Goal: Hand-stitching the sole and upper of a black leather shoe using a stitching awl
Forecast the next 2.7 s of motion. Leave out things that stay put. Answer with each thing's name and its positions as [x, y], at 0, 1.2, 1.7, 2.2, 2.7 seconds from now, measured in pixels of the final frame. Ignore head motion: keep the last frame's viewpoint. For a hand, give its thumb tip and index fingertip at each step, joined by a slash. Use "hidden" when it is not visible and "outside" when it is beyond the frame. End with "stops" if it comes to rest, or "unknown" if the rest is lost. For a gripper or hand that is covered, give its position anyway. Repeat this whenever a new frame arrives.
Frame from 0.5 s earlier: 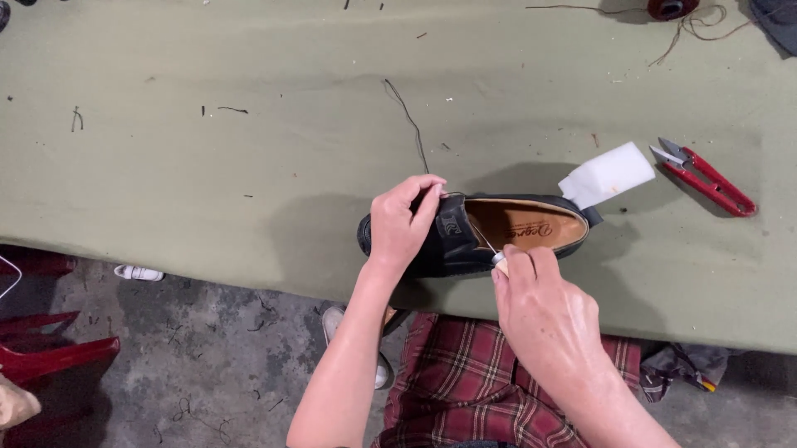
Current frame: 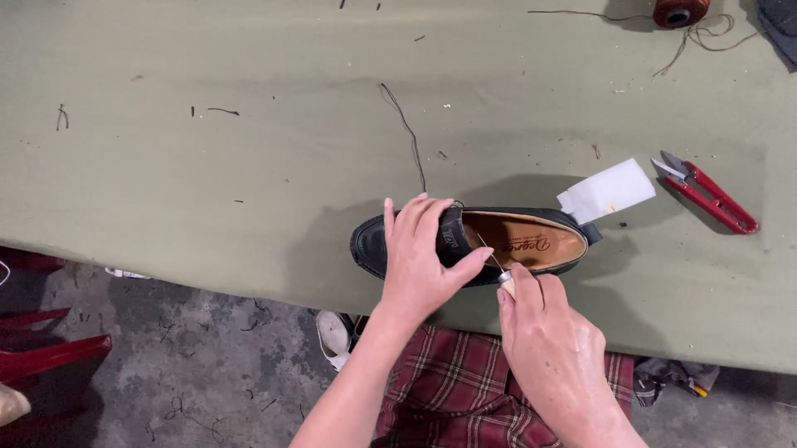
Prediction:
stitching awl: [506, 279] [486, 261] [486, 259] [476, 261] [478, 251]
left hand: [487, 250]/[450, 205] [462, 258]/[450, 204] [463, 257]/[448, 203] [458, 262]/[448, 196] [441, 249]/[451, 199]
right hand: [501, 293]/[519, 264] [484, 271]/[502, 249] [482, 269]/[501, 246] [475, 268]/[495, 247] [499, 281]/[496, 246]

